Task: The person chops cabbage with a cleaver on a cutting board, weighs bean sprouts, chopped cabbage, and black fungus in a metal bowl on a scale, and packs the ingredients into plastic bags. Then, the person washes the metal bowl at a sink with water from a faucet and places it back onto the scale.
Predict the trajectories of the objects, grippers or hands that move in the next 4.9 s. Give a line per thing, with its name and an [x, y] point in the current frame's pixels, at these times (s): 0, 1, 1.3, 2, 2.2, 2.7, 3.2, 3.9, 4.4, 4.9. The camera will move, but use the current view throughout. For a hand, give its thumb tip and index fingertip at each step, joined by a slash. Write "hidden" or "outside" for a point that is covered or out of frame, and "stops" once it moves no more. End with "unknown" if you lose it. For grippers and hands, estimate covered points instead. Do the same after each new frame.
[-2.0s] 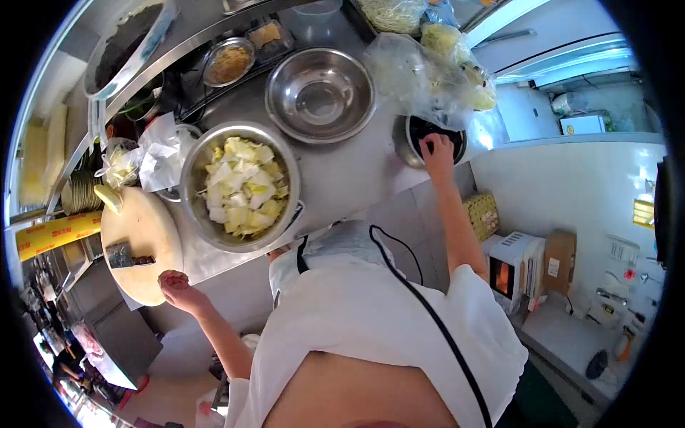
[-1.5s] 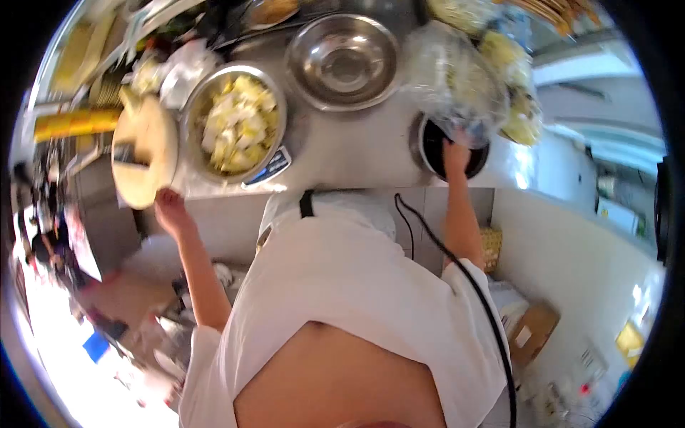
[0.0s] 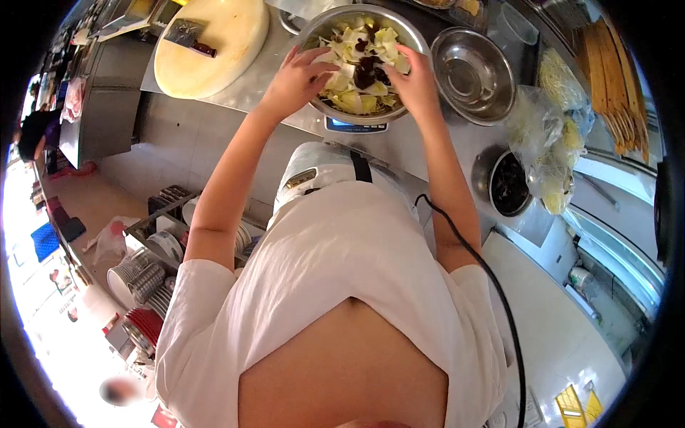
left hand: [327, 76]/[335, 68] [256, 66]/[260, 58] [264, 70]/[269, 60] [285, 135]/[283, 119] [304, 158]/[300, 147] [301, 158]/[301, 146] [277, 193]/[275, 184] [275, 210]/[272, 202] [282, 169]/[284, 162] [294, 141]/[304, 143]
right hand: [385, 64]/[400, 48] [435, 130]/[439, 126] [425, 86]/[430, 75] [507, 171]/[514, 162] [512, 170]/[514, 164] [514, 166]/[512, 158] [425, 56]/[420, 48] [401, 75]/[396, 52] [497, 174]/[493, 171] [498, 185]/[502, 175]

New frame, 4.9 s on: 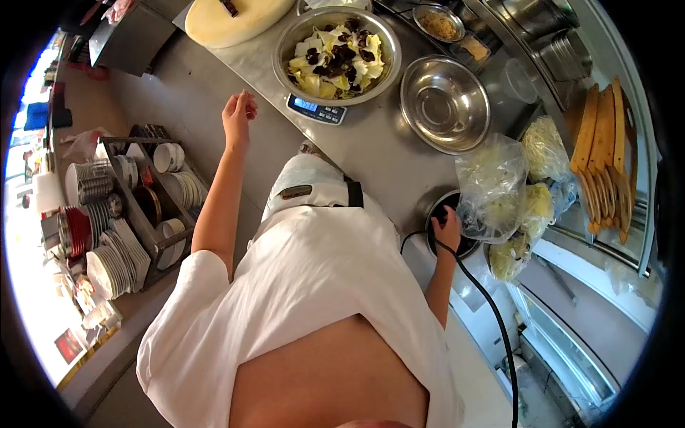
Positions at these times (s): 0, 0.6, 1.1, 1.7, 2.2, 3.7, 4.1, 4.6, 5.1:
large steel mixing bowl: [336, 56] [336, 56] [336, 56] [336, 56] [336, 56] [336, 56] [336, 56] [336, 61] [344, 91]
small clear plastic bag: [337, 3] [337, 3] [339, 4] outside [349, 18] [238, 40] outside [315, 17] [328, 50]
handful of black fungus: [337, 61] [337, 61] [337, 61] [337, 61] [337, 61] [337, 61] [337, 61] [337, 61] [340, 84]
left hand: [244, 91]/[253, 97] [292, 2]/[292, 2] outside outside [298, 58]/[311, 31] [183, 46]/[177, 47] [228, 17]/[231, 9] [267, 55]/[266, 50] [272, 87]/[271, 86]
right hand: [438, 217]/[446, 210] [437, 197]/[437, 210] [356, 208]/[350, 219] [383, 82]/[388, 86] [336, 41]/[345, 36] [265, 1]/[266, 2] outside [372, 13]/[368, 9] [390, 44]/[390, 35]

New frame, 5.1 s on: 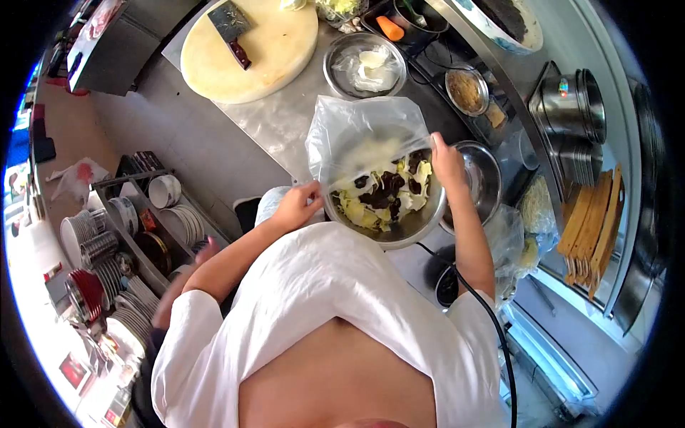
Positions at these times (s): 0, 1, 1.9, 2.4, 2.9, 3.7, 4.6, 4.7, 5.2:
large steel mixing bowl: [383, 190] [336, 146] [320, 149] [307, 125] [313, 127] [336, 146] [383, 153] stops
small clear plastic bag: [366, 137] [301, 109] [284, 112] [261, 95] [266, 99] [256, 100] [276, 102] [274, 102] [245, 114]
left hand: [319, 199]/[317, 195] [251, 159]/[253, 166] [245, 164]/[247, 166] [226, 141]/[226, 143] [238, 145]/[237, 149] [237, 141]/[239, 146] [216, 119]/[220, 106] [217, 119]/[218, 105] [246, 119]/[227, 102]
right hand: [434, 147]/[434, 135] [364, 77]/[371, 77] [352, 81]/[358, 80] [335, 53]/[344, 54] [350, 61]/[359, 61] [377, 100]/[390, 87] [397, 125]/[424, 106] [339, 94]/[361, 72] [255, 93]/[244, 87]

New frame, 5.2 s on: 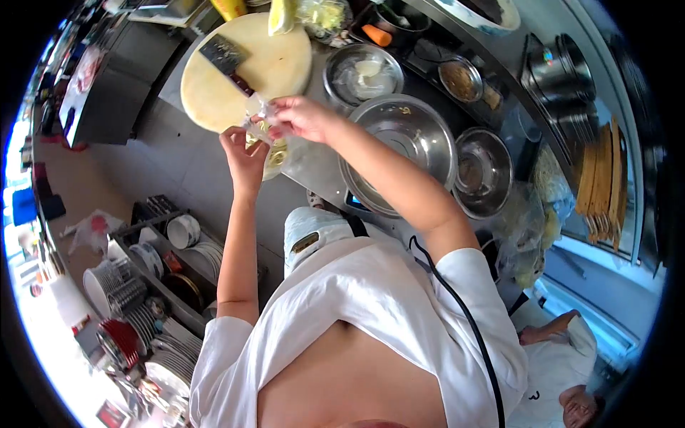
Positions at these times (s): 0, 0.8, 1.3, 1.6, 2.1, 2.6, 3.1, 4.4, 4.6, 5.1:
small clear plastic bag: [265, 139] [296, 133] [293, 135] [298, 140] [294, 136] [293, 135] [283, 134] [535, 238] [531, 240] [527, 233]
left hand: [267, 144]/[246, 131] [265, 130]/[269, 124] [264, 139]/[272, 130] [289, 125]/[286, 111] [278, 131]/[284, 129] [290, 156]/[283, 164] [262, 132]/[266, 129] [487, 203]/[498, 182] [471, 209]/[485, 190] [478, 220]/[493, 204]
right hand: [273, 118]/[260, 113] [313, 82]/[316, 87] [297, 93]/[294, 86] [282, 124]/[280, 106] [297, 79]/[294, 88] [307, 71]/[294, 87] [275, 125]/[269, 117] [536, 254]/[537, 258] [529, 258]/[532, 256] [509, 234]/[529, 230]

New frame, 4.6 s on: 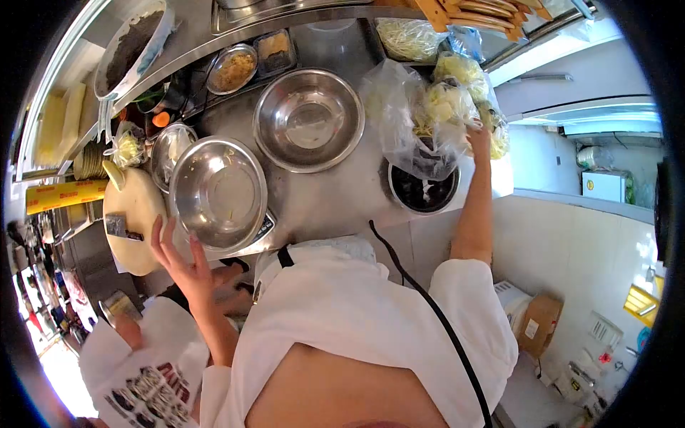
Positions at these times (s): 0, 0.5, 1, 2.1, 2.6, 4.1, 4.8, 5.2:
small clear plastic bag: [449, 107] [436, 109] stops
large clear bag of bean sprouts: [407, 118] [400, 111] [447, 83] [179, 194] [171, 190] [202, 205] [172, 241] [199, 208]
left hand: [191, 237]/[174, 220] [218, 228]/[204, 209] [189, 262]/[187, 258] [275, 254]/[272, 232] [279, 253]/[265, 231] [194, 292]/[190, 285] [160, 252]/[156, 243] [192, 247]/[176, 223]
right hand: [467, 127]/[471, 120] [392, 138]/[414, 109] [468, 61]/[465, 55] [29, 174]/[39, 154] [47, 168]/[55, 167] [258, 209]/[270, 205] [178, 233]/[172, 226] [224, 152]/[241, 140]

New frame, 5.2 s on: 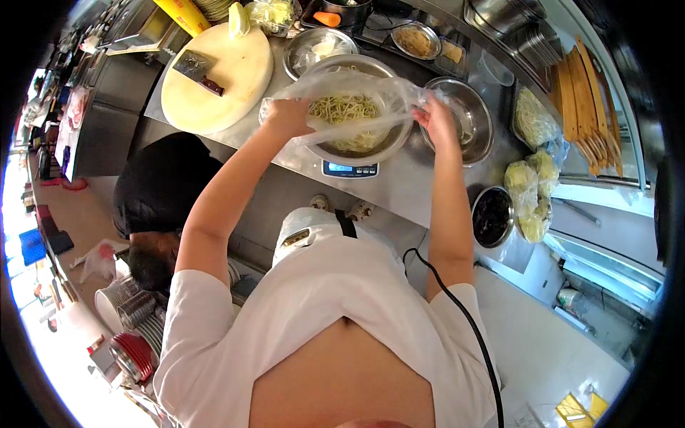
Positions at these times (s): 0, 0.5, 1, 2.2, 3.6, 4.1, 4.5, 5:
napa cabbage wedge: [239, 19] [239, 19] [232, 14] [167, 67] [178, 69] [178, 71] [176, 70] [192, 71]
cleaver with dark red handle: [195, 68] [195, 68] [195, 68] [203, 70] [205, 74] [208, 72] [215, 69] [249, 77]
left hand: [310, 135]/[309, 103] [277, 95]/[276, 90] [251, 26]/[225, 11] [164, 75]/[166, 73] [180, 80]/[178, 71] [181, 81]/[179, 72] [178, 83]/[177, 70] [179, 83]/[205, 69]
right hand: [425, 93]/[427, 96] [487, 119]/[475, 121] [413, 91]/[400, 110] [192, 80]/[196, 66] [172, 87]/[179, 82] [177, 79]/[187, 76] [182, 81]/[193, 78] [202, 92]/[215, 94]

